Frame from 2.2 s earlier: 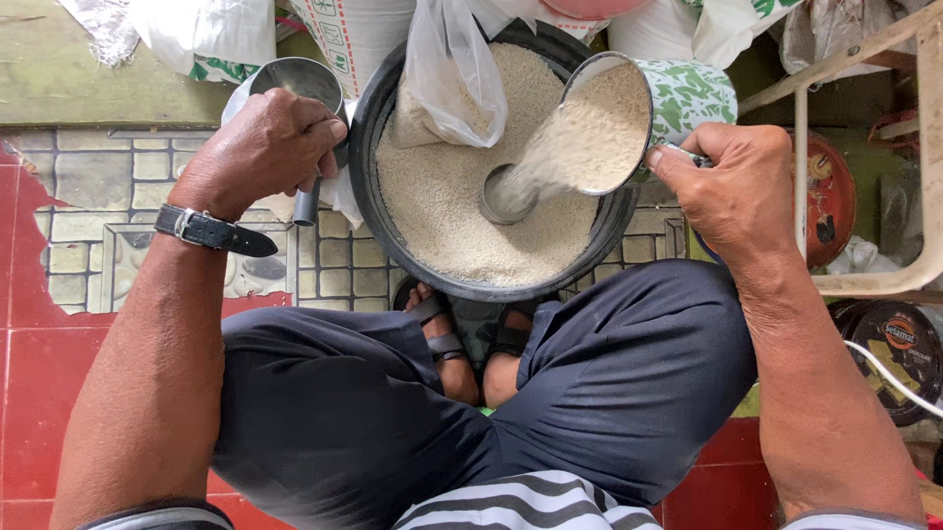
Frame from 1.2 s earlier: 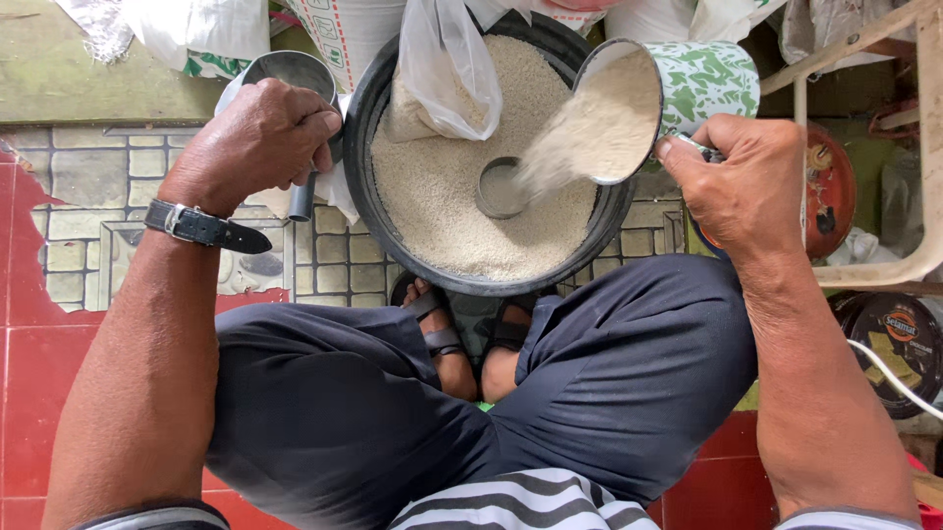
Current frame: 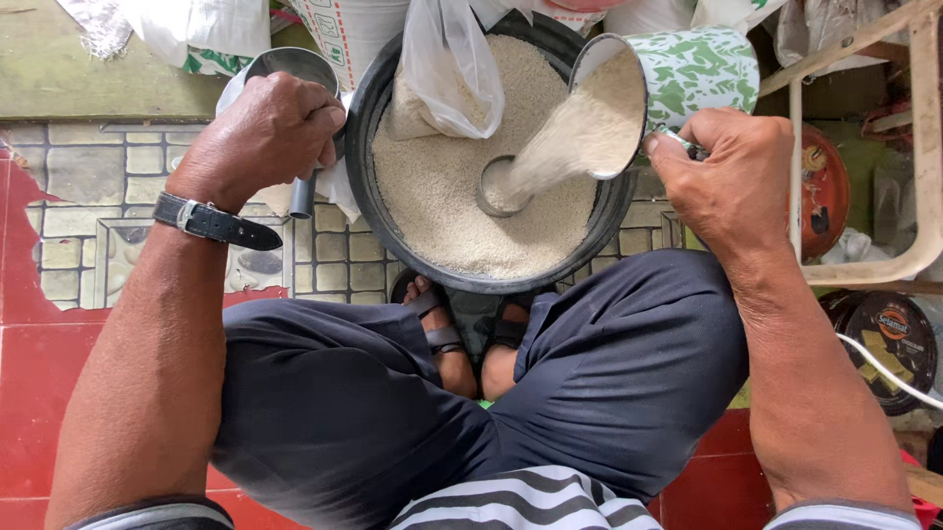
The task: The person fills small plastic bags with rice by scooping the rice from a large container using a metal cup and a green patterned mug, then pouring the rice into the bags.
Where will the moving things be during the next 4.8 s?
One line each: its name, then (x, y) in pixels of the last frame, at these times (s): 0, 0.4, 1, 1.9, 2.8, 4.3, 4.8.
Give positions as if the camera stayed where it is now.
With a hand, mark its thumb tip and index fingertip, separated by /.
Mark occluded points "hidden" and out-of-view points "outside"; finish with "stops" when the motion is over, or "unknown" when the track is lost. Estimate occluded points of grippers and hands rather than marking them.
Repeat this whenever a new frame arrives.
green patterned mug: (663, 97) (665, 96) (665, 85) (571, 119) (560, 125) stops
large metal measuring cup: (295, 84) (295, 84) (295, 84) (295, 84) (295, 84) (416, 153) (428, 159)
left hand: (327, 137)/(318, 131) (326, 138)/(316, 133) (318, 147)/(308, 152) (251, 119)/(258, 140) (285, 209)/(270, 222) (371, 172)/(380, 157) (383, 163)/(396, 159)
right hand: (655, 141)/(693, 169) (655, 139)/(693, 169) (661, 125)/(702, 168) (602, 125)/(621, 140) (600, 139)/(609, 142) (701, 151)/(693, 151) (706, 146)/(687, 155)

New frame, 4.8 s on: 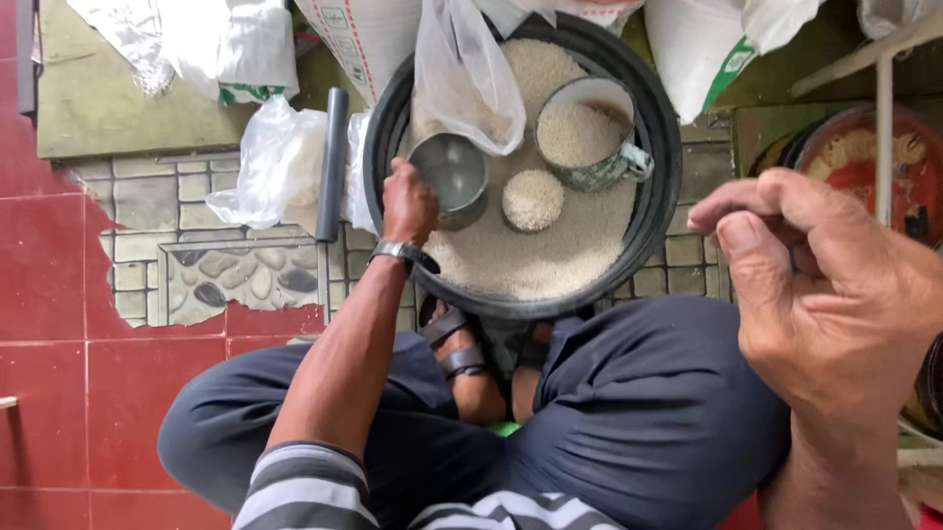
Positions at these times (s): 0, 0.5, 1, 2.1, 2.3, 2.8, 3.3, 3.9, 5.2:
gray plastic pipe: (332, 165) (332, 165) (329, 165) (529, 234) (522, 226) (525, 222) (541, 237) (523, 240) (336, 173)
left hand: (404, 184)/(417, 178) (386, 157)/(388, 169) (322, 219)/(322, 228) (477, 275)/(465, 259) (473, 268)/(456, 261) (487, 279)/(468, 273) (547, 306)/(519, 304) (565, 301)/(533, 305) (364, 214)/(336, 226)
right hand: (729, 204)/(707, 212) (744, 213)/(711, 217) (741, 204)/(721, 208) (592, 213)/(582, 209) (583, 199)/(583, 192) (570, 196)/(571, 196) (557, 199)/(569, 186) (521, 231)/(524, 215) (501, 233)/(543, 176)

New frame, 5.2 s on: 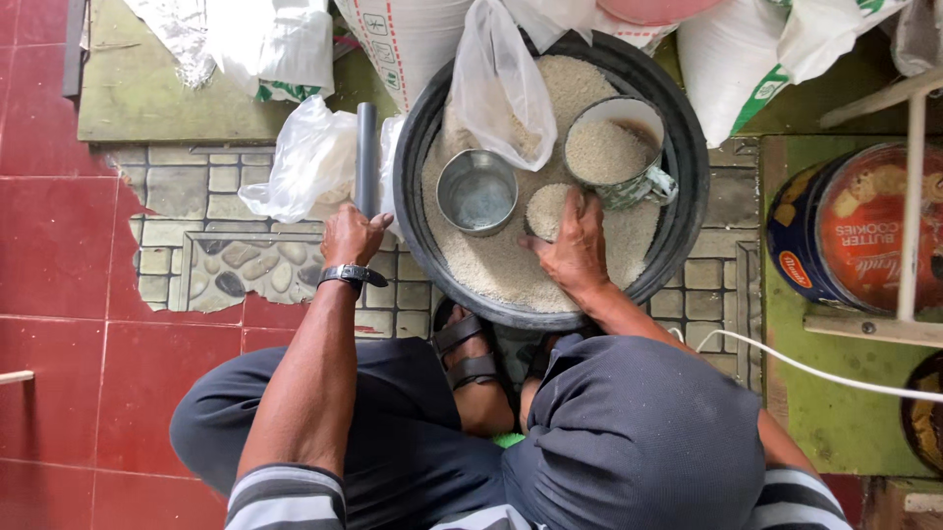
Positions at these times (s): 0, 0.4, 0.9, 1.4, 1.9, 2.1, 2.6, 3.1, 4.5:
small metal measuring cup: (553, 213) (568, 216) (590, 226) (602, 215) (620, 218) (625, 214) (639, 214) (636, 212) (601, 165)
clear plastic bag of rice: (500, 93) (500, 93) (500, 93) (500, 93) (500, 93) (500, 93) (510, 69) (485, 72) (485, 89)
left hand: (389, 212)/(361, 223) (357, 182)/(340, 186) (549, 199)/(562, 192) (569, 192)/(585, 182) (551, 186)/(564, 198) (479, 122)/(466, 144) (486, 89)/(463, 84) (440, 86)/(425, 81) (484, 81)/(480, 61)
right hand: (523, 241)/(570, 187) (544, 237)/(593, 190) (573, 263)/(617, 179) (620, 220)/(619, 192) (644, 217)/(637, 209) (647, 214)/(643, 206) (659, 220)/(650, 202) (655, 217)/(650, 193) (607, 168)/(632, 136)

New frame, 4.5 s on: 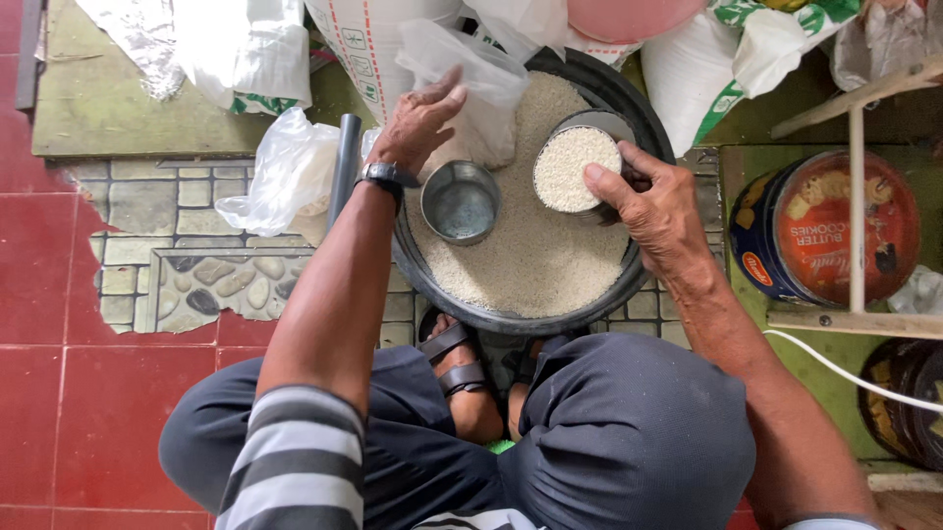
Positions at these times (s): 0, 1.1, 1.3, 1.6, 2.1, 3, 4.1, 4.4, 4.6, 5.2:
small metal measuring cup: (581, 171) (581, 149) (584, 142) (592, 135) (569, 137) (572, 127) stops
large metal measuring cup: (460, 203) (493, 213) (488, 215) (486, 217) stops
left hand: (465, 93)/(460, 74) (456, 223)/(458, 233) (456, 226)/(451, 235) (455, 212)/(454, 241) (379, 205)/(364, 204) (319, 232)/(319, 248) (321, 212)/(314, 239) stops
right hand: (588, 173)/(607, 143) (580, 150)/(622, 101) (589, 141)/(626, 92) (600, 134)/(637, 81) (573, 141)/(612, 86) (575, 131)/(611, 88) (567, 128)/(619, 69) (565, 129)/(613, 68) stops

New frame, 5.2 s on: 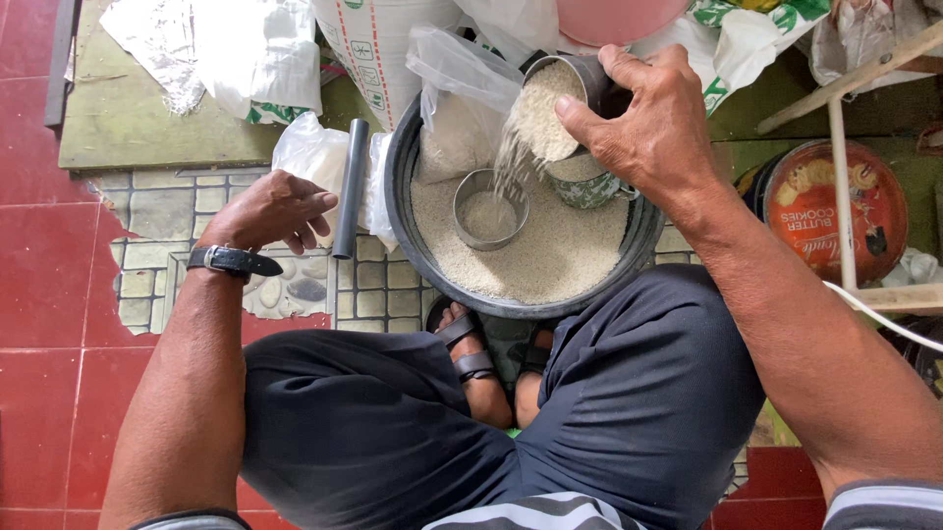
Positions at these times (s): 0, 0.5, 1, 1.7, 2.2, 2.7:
right hand: (562, 107)/(600, 46) (563, 101)/(599, 45) (563, 100)/(600, 41) (559, 99)/(599, 39) (551, 100)/(566, 41) (551, 96)/(565, 37)

